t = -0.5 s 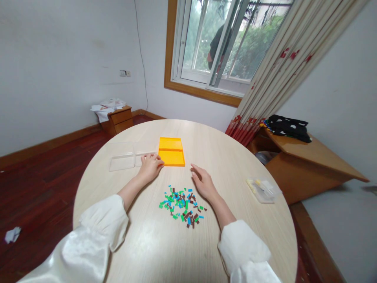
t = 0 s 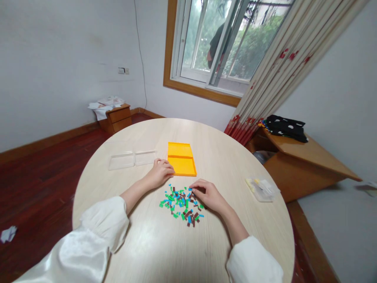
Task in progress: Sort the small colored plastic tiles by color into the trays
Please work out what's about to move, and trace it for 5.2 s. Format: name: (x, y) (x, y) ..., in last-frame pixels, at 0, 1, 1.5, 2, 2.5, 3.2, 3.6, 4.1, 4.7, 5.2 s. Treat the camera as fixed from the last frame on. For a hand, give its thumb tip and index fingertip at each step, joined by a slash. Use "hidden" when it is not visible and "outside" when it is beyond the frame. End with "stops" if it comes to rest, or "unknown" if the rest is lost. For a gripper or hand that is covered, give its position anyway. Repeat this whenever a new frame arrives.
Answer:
small brown tile: hidden hidden hidden (176, 185) (174, 175) (174, 171) (174, 173) (176, 171) hidden hidden
left hand: (173, 175)/(174, 176) (174, 187)/(177, 193) (168, 194)/(175, 200) (174, 187)/(175, 189) (172, 179)/(174, 178) (172, 172)/(172, 174) (173, 175)/(173, 175) (174, 174)/(176, 173) (173, 170)/(176, 164) (174, 174)/(174, 177)
right hand: (193, 189)/(188, 190) (193, 191)/(188, 190) (194, 197)/(192, 198) (194, 178)/(196, 179) (193, 185)/(193, 185) (190, 186)/(186, 187) (189, 194)/(187, 194) (192, 206)/(188, 205) (192, 208)/(187, 205) (193, 206)/(189, 208)

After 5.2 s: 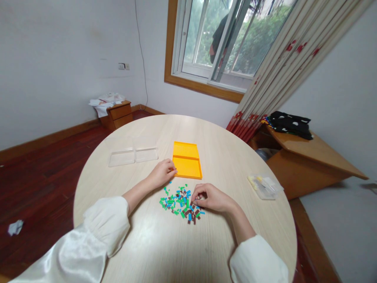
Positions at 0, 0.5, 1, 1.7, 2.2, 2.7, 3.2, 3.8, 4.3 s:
orange plastic hinged tray: (187, 160) (189, 164) (191, 166) stops
small brown tile: hidden (177, 175) (178, 177) hidden hidden (179, 174) (189, 180) stops
small brown tile: hidden hidden (200, 191) (192, 177) stops
left hand: (175, 171)/(175, 174) (178, 178)/(173, 181) (180, 181)/(175, 184) (175, 198)/(179, 197) (176, 196)/(178, 198) (178, 176)/(181, 174) (179, 175)/(181, 174) (179, 180)/(179, 183) (177, 180)/(179, 183)
right hand: (194, 203)/(190, 205) (196, 203)/(193, 202) (197, 191)/(199, 194) (189, 187)/(186, 189) (183, 196)/(179, 195) (184, 195)/(180, 193) (184, 195)/(180, 196) (185, 196)/(183, 199) (187, 189)/(186, 192)

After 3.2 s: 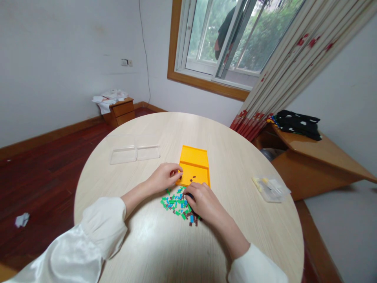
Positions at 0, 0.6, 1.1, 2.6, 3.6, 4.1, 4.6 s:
small brown tile: hidden hidden (189, 188) (197, 168) stops
left hand: (181, 174)/(183, 174) (181, 179)/(181, 183) (179, 180)/(181, 183) (180, 192)/(182, 193) (181, 201)/(184, 199) (179, 202)/(182, 203) (181, 202)/(183, 202)
right hand: (186, 195)/(182, 196) (186, 196)/(184, 199) (189, 190)/(188, 192) (209, 170)/(208, 171) (192, 195)/(187, 196) (189, 200)/(186, 204) (204, 174)/(200, 171)

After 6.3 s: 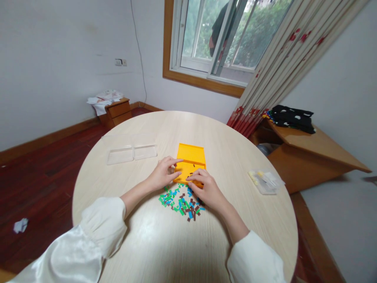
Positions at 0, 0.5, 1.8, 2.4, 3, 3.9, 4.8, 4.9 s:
left hand: (179, 173)/(183, 164) (179, 173)/(181, 165) (179, 175)/(171, 180) (181, 181)/(177, 184) (186, 195)/(187, 195) (185, 193)/(185, 194) (179, 172)/(180, 170) (179, 172)/(180, 170)
right hand: (189, 182)/(184, 182) (187, 186)/(183, 187) (184, 196)/(180, 198) (198, 172)/(194, 171) (197, 182)/(194, 183) (203, 172)/(199, 170) (205, 195)/(201, 202) (203, 194)/(200, 200)

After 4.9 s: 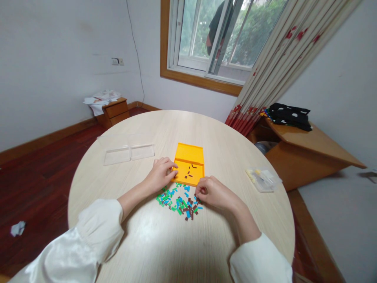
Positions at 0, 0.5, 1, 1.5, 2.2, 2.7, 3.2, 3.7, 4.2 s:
small brown tile: (196, 194) (197, 177) stops
left hand: (176, 171)/(177, 170) (179, 179)/(177, 181) (179, 185)/(177, 186) (180, 196)/(182, 196) (180, 196)/(180, 198) (180, 197)/(180, 199) (178, 200)/(181, 199) (179, 199)/(180, 199) (180, 196)/(180, 198)
right hand: (201, 193)/(198, 199) (200, 179)/(197, 181) (203, 201)/(197, 203) (198, 196)/(198, 201) (203, 203)/(197, 205) (200, 198)/(199, 203) (202, 184)/(200, 186) (205, 204)/(200, 204) (206, 202)/(203, 207)

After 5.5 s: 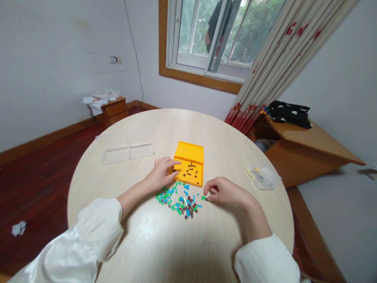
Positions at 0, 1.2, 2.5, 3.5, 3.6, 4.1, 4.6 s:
left hand: (177, 172)/(180, 167) (178, 176)/(177, 176) (177, 174)/(174, 177) (178, 177)/(171, 181) (179, 178)/(171, 181) (179, 178)/(171, 182) (179, 180)/(175, 182)
right hand: (210, 198)/(205, 199) (206, 201)/(207, 200) (195, 185)/(193, 187) (195, 200)/(188, 204) (195, 200)/(189, 204) (197, 173)/(195, 175) (189, 183)/(185, 183)

